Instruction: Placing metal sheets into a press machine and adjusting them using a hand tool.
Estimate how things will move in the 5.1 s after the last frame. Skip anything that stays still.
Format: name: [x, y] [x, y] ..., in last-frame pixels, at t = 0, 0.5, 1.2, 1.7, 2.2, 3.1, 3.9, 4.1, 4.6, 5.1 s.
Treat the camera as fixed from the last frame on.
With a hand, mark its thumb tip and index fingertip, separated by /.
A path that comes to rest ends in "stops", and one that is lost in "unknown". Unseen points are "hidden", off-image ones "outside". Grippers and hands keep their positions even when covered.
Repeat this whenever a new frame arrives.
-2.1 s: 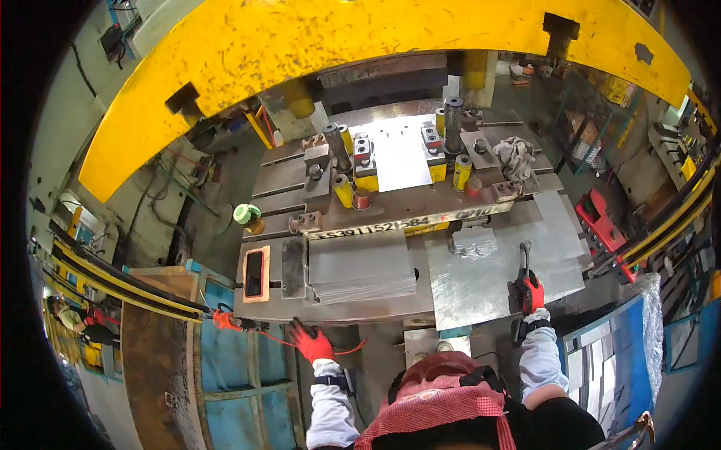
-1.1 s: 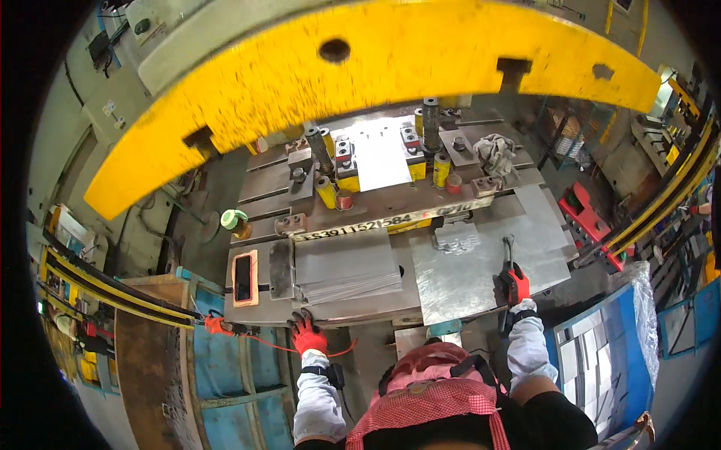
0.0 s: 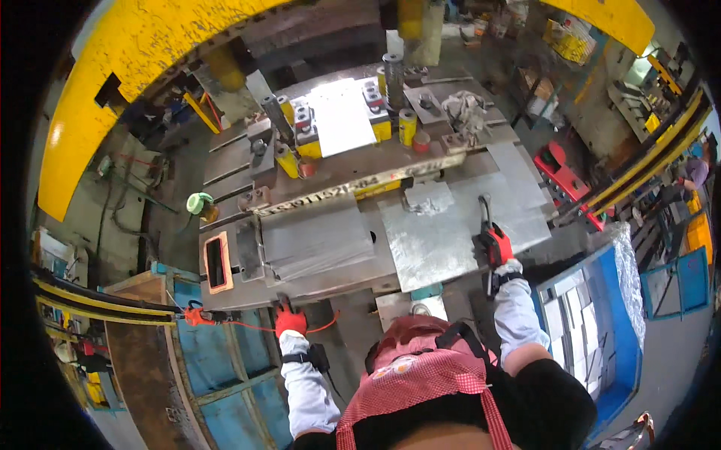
metal pickup tool: [487, 223] [371, 101] [456, 208] [392, 246] [366, 121] [474, 184] [498, 211] stops
rectangular metal sheet: [342, 121] [342, 121] [312, 172] [363, 242] [344, 131] [342, 132] [344, 132] [347, 130] [344, 130] hidden
left hand: [299, 311]/[287, 299] [352, 159]/[369, 152] [266, 199]/[263, 187] [309, 192]/[322, 179] [341, 171]/[363, 164] [354, 172]/[368, 163] stops
right hand: [486, 234]/[485, 232] [378, 128]/[374, 120] [467, 229]/[462, 212] [430, 269]/[408, 234] [383, 132]/[374, 132] [470, 202]/[469, 199] [493, 217]/[492, 227] stops

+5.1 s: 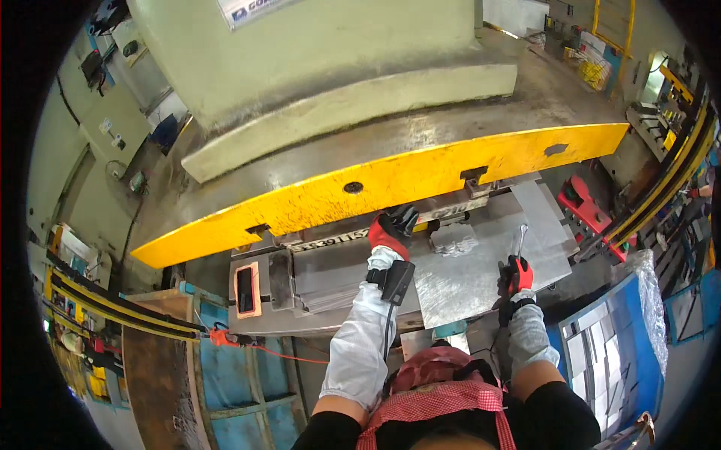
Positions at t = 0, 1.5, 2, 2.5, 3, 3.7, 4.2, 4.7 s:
metal pickup tool: [519, 249] [456, 253] [474, 240] [401, 235] [449, 279] [430, 223] stops
rectangular metal sheet: hidden [341, 345] [168, 440] hidden hidden hidden hidden hidden
rectangular metal sheet: [336, 270] [336, 270] [336, 270] [336, 270] [364, 249] [378, 178] stops
small stamped metal piece: hidden [421, 239] [451, 237] [451, 234] [451, 231] hidden hidden hidden
left hand: [384, 209]/[396, 205] [300, 351]/[295, 339] [232, 395]/[235, 384] [376, 304]/[388, 294] [373, 293]/[374, 275] [369, 213]/[387, 216] [366, 213]/[382, 212] [370, 211]/[389, 210]
right hand: [513, 259]/[513, 262] [477, 276]/[464, 264] [484, 263]/[477, 252] [422, 251]/[419, 246] [473, 301]/[458, 283] [452, 248]/[443, 246] stops

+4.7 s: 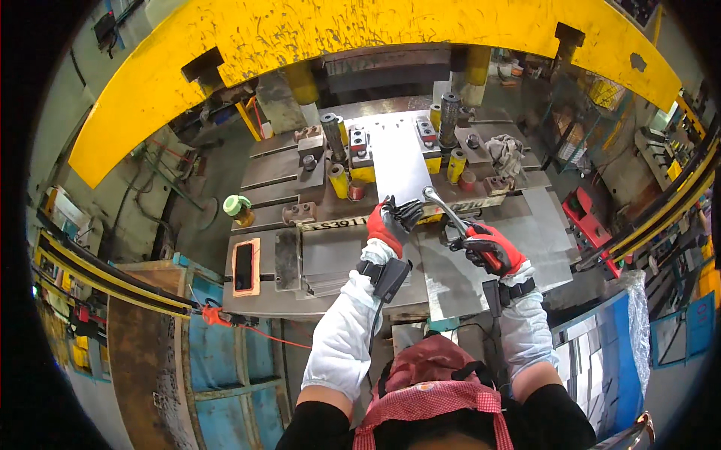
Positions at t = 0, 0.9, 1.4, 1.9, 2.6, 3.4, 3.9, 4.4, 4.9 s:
metal pickup tool: [451, 215] [449, 214] [450, 215] [417, 141] [488, 246] [517, 253] [517, 260] stops
rectangular metal sheet: [401, 166] [401, 166] [401, 165] [399, 168] [400, 169] [395, 150] stops
left hand: [388, 197]/[407, 198] [384, 199]/[397, 195] [388, 197]/[404, 197] [384, 198]/[403, 201] [382, 202]/[394, 201] [377, 173]/[393, 174] [335, 272]/[331, 260] [326, 323]/[316, 306] [324, 320]/[315, 304]
right hand: [470, 242]/[468, 237] [471, 240]/[460, 232] [467, 241]/[458, 235] [427, 168]/[422, 166] [494, 265]/[487, 259] [511, 270]/[510, 267] stops

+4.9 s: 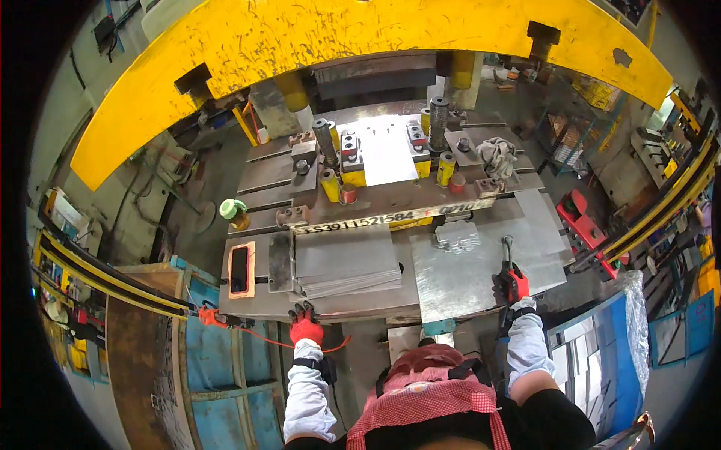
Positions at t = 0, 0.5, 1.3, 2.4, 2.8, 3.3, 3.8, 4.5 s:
metal pickup tool: [508, 262] [509, 263] [511, 264] [488, 228] [469, 245] [429, 249] [409, 170] [511, 235]
rectangular metal sheet: [388, 153] [388, 153] [388, 153] [372, 173] [354, 270] [410, 249] [391, 168] [388, 168]
small stamped metal piece: hidden hidden hidden [458, 210] [456, 233] stops
left hand: [318, 322]/[310, 306] [317, 321]/[308, 305] [320, 324]/[309, 308] [343, 208]/[348, 198] [321, 237]/[322, 229] [344, 187]/[352, 181] [388, 204]/[406, 198] [380, 195]/[397, 192]
right hand: [505, 273]/[506, 271] [506, 273]/[507, 270] [505, 275]/[502, 276] [503, 262]/[493, 239] [482, 276]/[478, 251] [458, 277]/[444, 248] [413, 186]/[413, 184] [504, 256]/[512, 242]

